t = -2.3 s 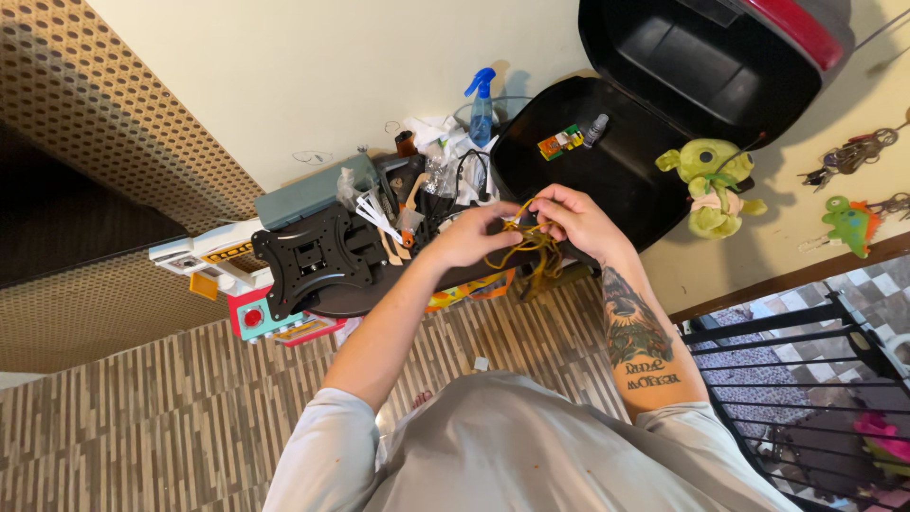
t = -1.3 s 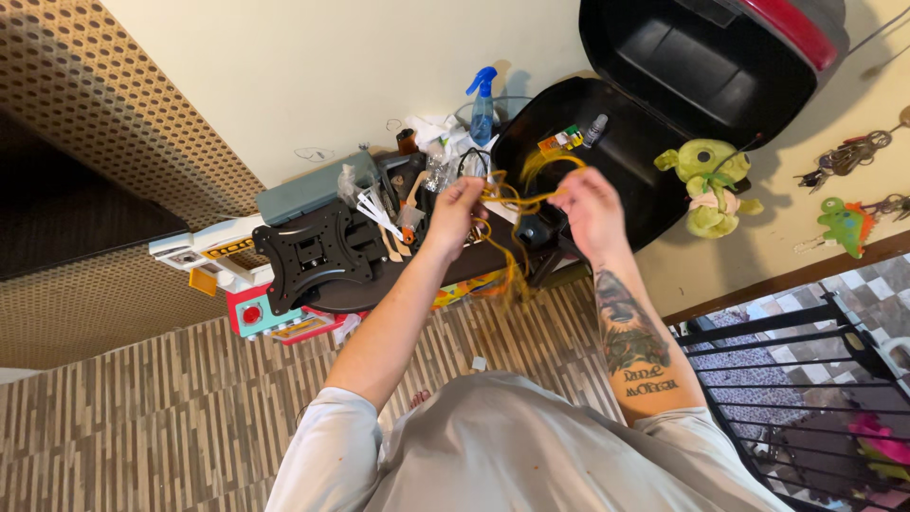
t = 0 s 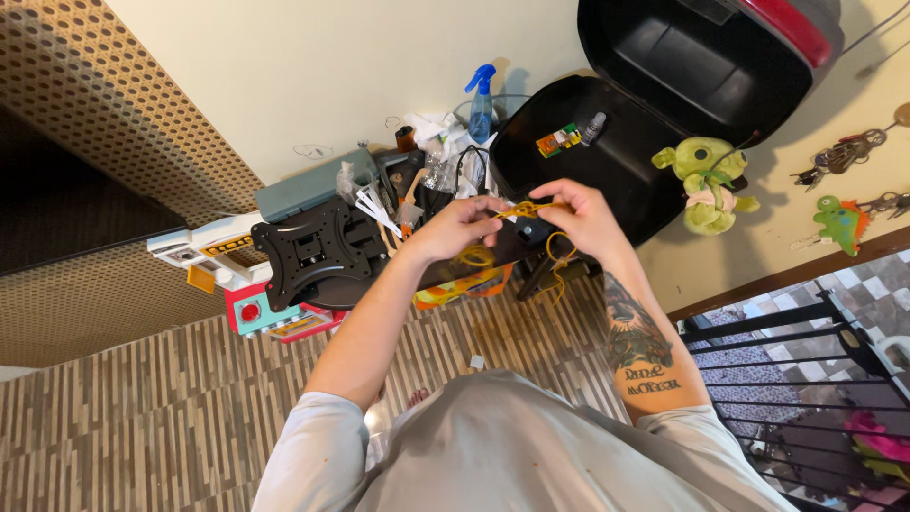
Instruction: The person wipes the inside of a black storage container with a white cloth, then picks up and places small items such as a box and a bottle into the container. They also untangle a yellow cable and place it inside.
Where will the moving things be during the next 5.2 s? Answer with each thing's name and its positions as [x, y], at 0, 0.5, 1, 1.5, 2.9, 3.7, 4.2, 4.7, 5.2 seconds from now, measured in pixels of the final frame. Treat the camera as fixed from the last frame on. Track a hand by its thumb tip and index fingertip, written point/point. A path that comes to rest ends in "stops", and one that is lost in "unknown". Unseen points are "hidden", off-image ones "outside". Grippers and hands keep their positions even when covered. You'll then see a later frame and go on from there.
yellow cable: [523, 220] [520, 221] [523, 237] [524, 238] [480, 217] [498, 214] [491, 211] [509, 231] [512, 234]
left hand: [501, 225]/[511, 215] [488, 204]/[500, 188] [514, 209]/[518, 208] [512, 208]/[518, 195] [441, 190]/[444, 200] [439, 167]/[443, 173] [444, 159]/[462, 165] [484, 193]/[492, 187] [495, 190]/[499, 194]
right hand: [542, 212]/[536, 197] [544, 204]/[542, 205] [537, 220]/[526, 209] [528, 214]/[527, 208] [634, 169]/[624, 175] [530, 249]/[499, 222] [514, 198]/[514, 175] [511, 201]/[511, 203] [506, 210]/[504, 210]

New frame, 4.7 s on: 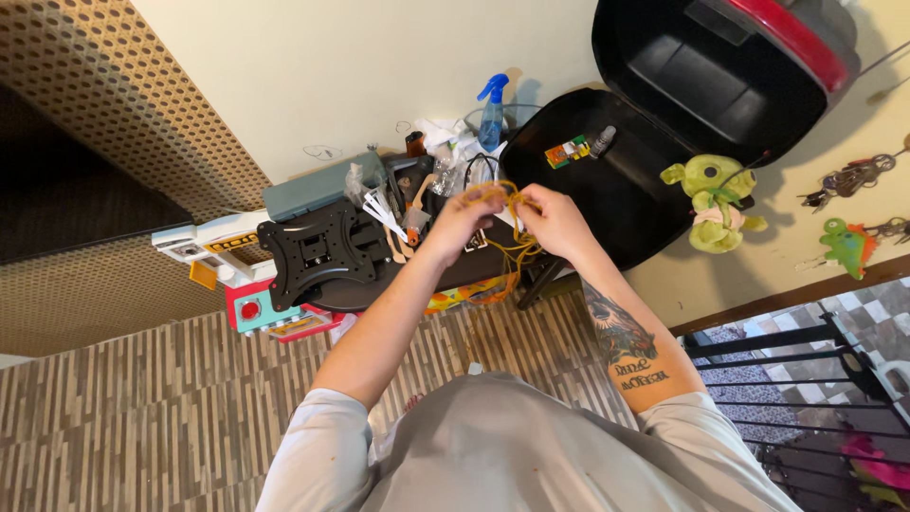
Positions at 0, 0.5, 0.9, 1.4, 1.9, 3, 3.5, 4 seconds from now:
yellow cable: [515, 235] [518, 238] [513, 235] [530, 249] [530, 253] [537, 246] [530, 253] [526, 250]
left hand: [491, 196]/[499, 190] [503, 194]/[507, 198] [444, 153]/[448, 171] [449, 188]/[433, 179] [508, 227]/[514, 216] [504, 208]/[503, 196] [523, 224]/[520, 218] [521, 219]/[515, 216]
right hand: [518, 205]/[518, 207] [512, 214]/[511, 213] [528, 232]/[532, 231] [542, 239]/[541, 243] [532, 237]/[531, 242] [547, 216]/[538, 209] [535, 218]/[534, 214] [536, 213]/[535, 212]

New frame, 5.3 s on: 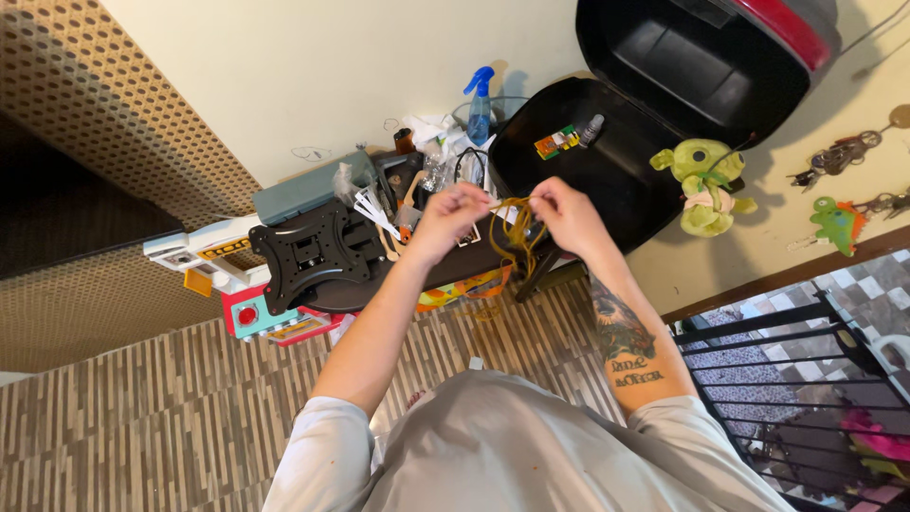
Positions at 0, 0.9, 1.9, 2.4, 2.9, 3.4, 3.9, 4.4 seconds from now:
yellow cable: [513, 238] [539, 238] [505, 226] [518, 230] [519, 214] [506, 205] [546, 259] [510, 223]
left hand: [485, 210]/[485, 204] [532, 239]/[538, 206] [499, 216]/[495, 203] [511, 209]/[502, 209] [466, 185]/[467, 184] [407, 172]/[406, 169] [548, 293]/[552, 252] [511, 199]/[519, 203]
right hand: [535, 203]/[537, 200] [569, 172]/[567, 171] [589, 169]/[573, 175] [527, 212]/[517, 192] [592, 179]/[581, 178] [659, 164]/[662, 160] [568, 194]/[563, 187] [547, 202]/[545, 197]

